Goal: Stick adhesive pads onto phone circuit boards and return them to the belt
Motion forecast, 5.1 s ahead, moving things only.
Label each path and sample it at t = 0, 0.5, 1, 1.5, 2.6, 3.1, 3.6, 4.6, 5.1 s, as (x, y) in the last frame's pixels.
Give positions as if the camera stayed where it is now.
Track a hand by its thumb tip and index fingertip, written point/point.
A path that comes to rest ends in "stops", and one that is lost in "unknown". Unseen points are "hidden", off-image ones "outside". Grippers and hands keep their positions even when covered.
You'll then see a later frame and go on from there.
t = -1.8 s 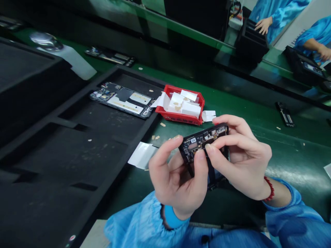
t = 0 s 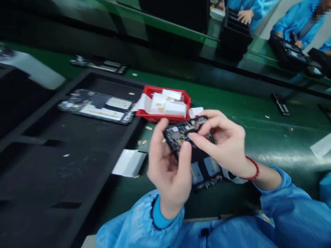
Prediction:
black phone chassis with exposed circuit board: hidden (221, 149) (229, 161) (225, 158) (227, 164) (221, 166) (217, 167) (206, 158) (203, 142)
curled white adhesive backing strip: (234, 176) (234, 176) (230, 167) (223, 162) (232, 169) (229, 197) stops
left hand: (187, 140)/(167, 118) (192, 135)/(187, 132) (217, 148)/(215, 142) (216, 146)/(214, 144) (216, 149)/(219, 149) (209, 146)/(216, 142) (202, 145)/(209, 126) (188, 139)/(203, 127) (196, 154)/(199, 123)
right hand: (188, 134)/(197, 137) (237, 168)/(229, 163) (220, 157)/(218, 144) (224, 146)/(221, 148) (224, 148)/(222, 150) (232, 140)/(230, 145) (212, 118)/(208, 120) (209, 131)/(212, 140) (202, 153)/(209, 162)

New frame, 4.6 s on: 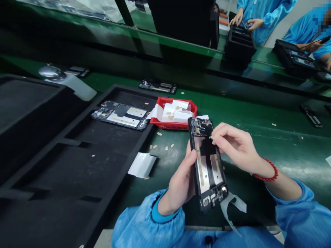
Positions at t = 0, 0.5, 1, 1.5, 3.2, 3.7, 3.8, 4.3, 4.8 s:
black phone chassis with exposed circuit board: (207, 163) (205, 148) (202, 144) (202, 143) (218, 139) (208, 143) (211, 133) (254, 100) (254, 100)
black phone chassis with exposed circuit board: (158, 86) (158, 86) (158, 86) (158, 86) (158, 86) (158, 86) (158, 86) (158, 86) (190, 82)
left hand: (194, 146)/(208, 135) (200, 159)/(204, 131) (202, 155)/(203, 131) (201, 154)/(204, 132) (186, 143)/(192, 136) (191, 139)/(190, 125) (194, 139)/(184, 123) (196, 143)/(197, 133) (193, 137)/(196, 136)
right hand: (212, 139)/(215, 147) (205, 159)/(212, 167) (204, 160)/(212, 169) (204, 159)/(210, 169) (211, 148)/(207, 119) (217, 144)/(211, 120) (220, 127)/(219, 111) (201, 93)/(203, 87) (201, 90)/(202, 85)

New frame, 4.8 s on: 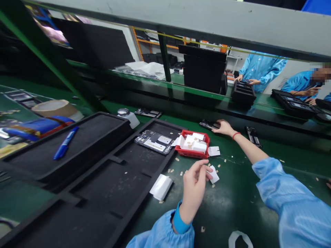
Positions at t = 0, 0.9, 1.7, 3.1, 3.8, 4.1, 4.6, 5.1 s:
black phone chassis with exposed circuit board: (210, 125) (207, 161) (208, 162) (207, 170) (205, 165) (204, 166) (205, 166) (207, 167)
left hand: (208, 164)/(209, 164) (202, 171)/(204, 169) (204, 170)/(206, 167) (201, 171)/(196, 159) (200, 172)/(194, 160) (200, 173)/(193, 160) (203, 176)/(193, 160) (204, 174)/(195, 162)
right hand: (213, 125)/(214, 121) (204, 168)/(202, 170) (208, 165)/(208, 171) (208, 177)/(212, 177) (210, 172)/(210, 177) stops

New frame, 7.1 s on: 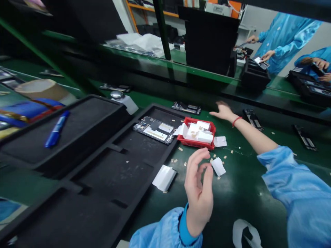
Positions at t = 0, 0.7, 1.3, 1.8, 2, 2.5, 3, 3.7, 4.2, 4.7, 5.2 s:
black phone chassis with exposed circuit board: (186, 108) (217, 154) (219, 162) (221, 169) (221, 171) (228, 185) (219, 177) (213, 179) (211, 177) stops
left hand: (207, 165)/(209, 155) (208, 163)/(201, 145) (205, 175)/(209, 168) (210, 173)/(215, 169) (208, 173)/(214, 170) (218, 167)/(213, 152) (210, 161)/(195, 145) (206, 173)/(195, 154) (204, 177)/(192, 158) (205, 170)/(192, 157) (205, 168)/(190, 154)
right hand: (211, 108)/(212, 102) (225, 173)/(231, 139) (210, 175)/(209, 173) (213, 168)/(215, 171) (218, 173)/(223, 179) (197, 127)/(200, 126) (232, 153)/(235, 140) (215, 172)/(217, 177) (211, 172)/(216, 180) (210, 172)/(213, 180) (215, 171)/(212, 178)

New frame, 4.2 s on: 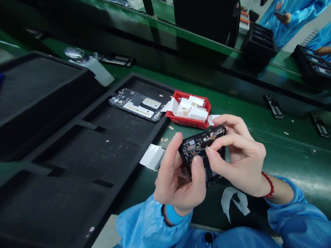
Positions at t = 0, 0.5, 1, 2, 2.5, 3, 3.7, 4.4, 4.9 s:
black phone chassis with exposed circuit board: (205, 156) (204, 155) (202, 155) (215, 146) (212, 147) (225, 166) (223, 162) (221, 167) (216, 157)
curled white adhesive backing strip: (234, 200) (234, 200) (234, 200) (234, 200) (234, 200) (247, 177) (245, 178) (245, 179) hidden
left hand: (196, 155)/(179, 132) (197, 148)/(181, 132) (197, 146)/(178, 128) (217, 142)/(204, 111) (210, 142)/(211, 136) (238, 164)/(234, 157) (231, 154)/(232, 154) (231, 157)/(234, 156) (212, 141)/(197, 124)
right hand: (205, 150)/(211, 158) (203, 150)/(207, 159) (209, 149)/(205, 157) (211, 124)/(214, 125) (239, 206)/(242, 178) (239, 158)/(233, 158) (242, 154)/(241, 158) (241, 161)/(239, 162) (233, 170)/(238, 172)

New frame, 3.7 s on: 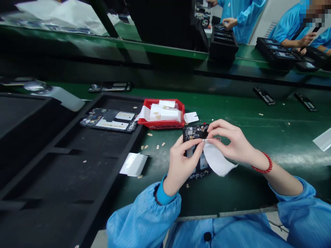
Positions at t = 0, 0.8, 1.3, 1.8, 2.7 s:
black phone chassis with exposed circuit board: (197, 151) (196, 156) (187, 148) (180, 148) (175, 144)
left hand: (202, 142)/(204, 141) (204, 144)/(207, 143) (180, 134)/(165, 123) (171, 140)/(182, 136) unknown
right hand: (209, 139)/(209, 143) (210, 144)/(209, 146) (191, 151)/(195, 152) (177, 146)/(182, 146) (174, 157)/(180, 157)

